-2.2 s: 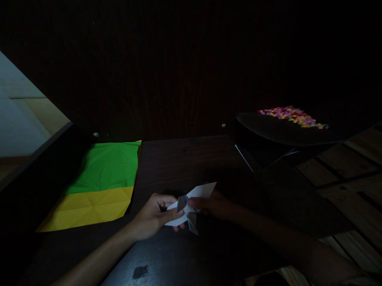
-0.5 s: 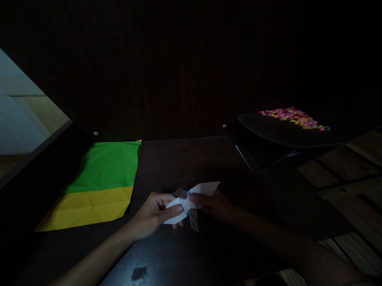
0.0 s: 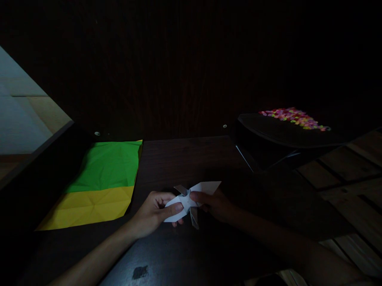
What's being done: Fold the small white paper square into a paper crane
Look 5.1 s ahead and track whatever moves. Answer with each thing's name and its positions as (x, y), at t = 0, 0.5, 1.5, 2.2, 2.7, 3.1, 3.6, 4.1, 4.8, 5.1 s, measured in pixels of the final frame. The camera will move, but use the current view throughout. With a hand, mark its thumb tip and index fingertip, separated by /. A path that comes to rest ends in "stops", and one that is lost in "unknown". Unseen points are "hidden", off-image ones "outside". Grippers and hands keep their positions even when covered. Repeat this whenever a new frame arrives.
left hand: (185, 207)/(182, 216) (186, 207)/(182, 218) (186, 207)/(182, 217) (185, 206)/(182, 215) (185, 206)/(181, 216) (185, 205)/(181, 215) (186, 207)/(181, 217) (186, 208)/(182, 218) (184, 210)/(178, 220) (181, 213)/(175, 222)
right hand: (190, 195)/(194, 197) (190, 197)/(193, 197) (191, 196)/(196, 198) (191, 194)/(195, 195) (191, 194)/(195, 195) (191, 193)/(195, 193) (191, 194)/(196, 195) (192, 194)/(197, 196) (199, 193)/(200, 195) (207, 184)/(202, 182)

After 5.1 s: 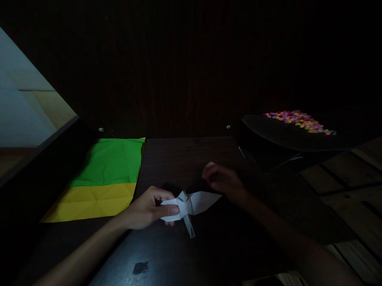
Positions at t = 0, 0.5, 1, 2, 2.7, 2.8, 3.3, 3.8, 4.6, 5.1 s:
white paper crane: (186, 206) (189, 222) (188, 225) (186, 218) (187, 210) (187, 209) (187, 208) (188, 207) (188, 211) (187, 216)
left hand: (183, 211)/(177, 220) (186, 227)/(180, 234) (185, 230)/(179, 235) (184, 222)/(179, 229) (187, 209)/(178, 222) (187, 207)/(177, 221) (186, 206)/(177, 219) (185, 201)/(174, 217) (187, 207)/(172, 220) (189, 212)/(176, 225)
right hand: (210, 184)/(205, 181) (195, 221)/(193, 217) (194, 227)/(193, 218) (194, 223)/(194, 220) (192, 215)/(199, 219) (192, 214)/(199, 218) (191, 211)/(197, 215) (191, 209)/(199, 214) (195, 218)/(203, 219) (189, 218)/(193, 221)

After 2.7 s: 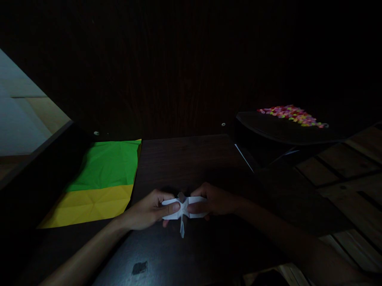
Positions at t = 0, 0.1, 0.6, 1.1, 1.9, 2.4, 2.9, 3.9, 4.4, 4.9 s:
white paper crane: (183, 208) (183, 207) (184, 206) (184, 205) (185, 209) (183, 214) (183, 207) (183, 211) (183, 215) (184, 216)
left hand: (183, 207)/(175, 221) (183, 206)/(174, 220) (181, 204)/(174, 218) (181, 199)/(171, 216) (183, 205)/(169, 219) (185, 210)/(173, 223) (181, 205)/(168, 217) (181, 205)/(168, 221) (179, 223)/(176, 227) (180, 219)/(171, 229)
right hand: (188, 213)/(195, 217) (188, 211)/(195, 216) (188, 209)/(194, 212) (187, 207)/(196, 212) (191, 215)/(199, 216) (185, 216)/(190, 219) (187, 206)/(196, 214) (186, 209)/(196, 217) (190, 224)/(195, 221) (191, 217)/(196, 221)

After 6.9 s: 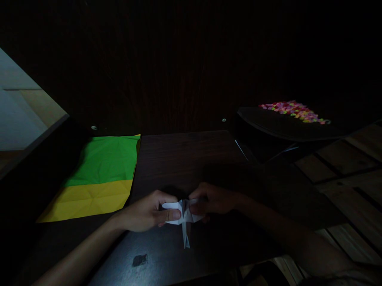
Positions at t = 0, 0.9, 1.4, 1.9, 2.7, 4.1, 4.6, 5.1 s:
white paper crane: (185, 213) (182, 195) (184, 182) (183, 177) (183, 176) (183, 195) (178, 180) (181, 183)
left hand: (183, 215)/(169, 224) (176, 204)/(174, 213) (171, 191)/(165, 202) (165, 179)/(162, 193) (161, 176)/(165, 169) (172, 191)/(178, 190) (167, 183)/(172, 180) (165, 188)/(175, 185)
right hand: (191, 213)/(197, 218) (197, 186)/(197, 189) (201, 176)/(194, 176) (201, 176)/(193, 170) (202, 173)/(198, 169) (196, 167)/(191, 165) (196, 192)/(196, 178) (195, 189)/(192, 187)

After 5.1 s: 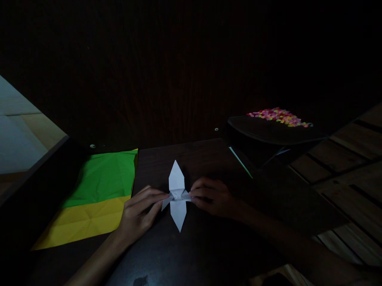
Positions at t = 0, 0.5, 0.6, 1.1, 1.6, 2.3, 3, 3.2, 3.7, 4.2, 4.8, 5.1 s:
white paper crane: (178, 195) (178, 194) (180, 192) (193, 166) (208, 146) (207, 143) (206, 143) (206, 142) (201, 147) (171, 186) (170, 193) (172, 194)
left hand: (163, 201)/(172, 198) (165, 199)/(171, 192) (164, 198)/(169, 186) (163, 196)/(167, 186) (166, 201)/(172, 192) (167, 202)/(173, 194) (167, 201)/(175, 196) (166, 201)/(174, 196) (162, 196)/(169, 189) (160, 199)/(168, 188) (156, 196)/(162, 193) (156, 198)/(164, 196)
right hand: (192, 200)/(189, 198) (193, 198)/(188, 197) (192, 196)/(188, 195) (202, 165)/(202, 167) (213, 145)/(214, 147) (212, 153)/(216, 145) (211, 147)/(212, 145) (211, 146)/(211, 145) (207, 149)/(205, 148) (178, 192)/(172, 188) (179, 193)/(174, 189) (181, 191)/(176, 193)

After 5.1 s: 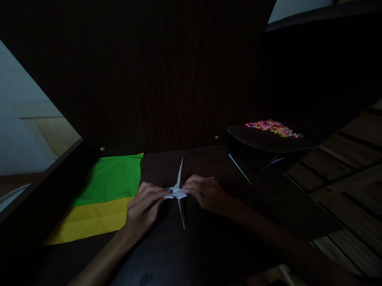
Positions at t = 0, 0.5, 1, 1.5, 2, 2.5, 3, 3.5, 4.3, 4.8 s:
white paper crane: (178, 193) (178, 193) (178, 193) (176, 193) (200, 163) (208, 153) (207, 150) stops
left hand: (164, 196)/(173, 194) (165, 196)/(173, 194) (165, 196)/(173, 192) (166, 197)/(169, 183) (161, 200)/(168, 193) (164, 204)/(175, 197) (165, 203)/(175, 197) (165, 203)/(176, 196) (129, 163)/(123, 159) (119, 167)/(113, 162)
right hand: (187, 191)/(182, 192) (188, 190)/(183, 193) (185, 201)/(181, 195) (178, 199)/(174, 198) (207, 161)/(208, 162) (213, 154)/(215, 156) (211, 151)/(213, 154) (209, 153)/(213, 158) (200, 170)/(208, 178) (160, 174)/(160, 175)

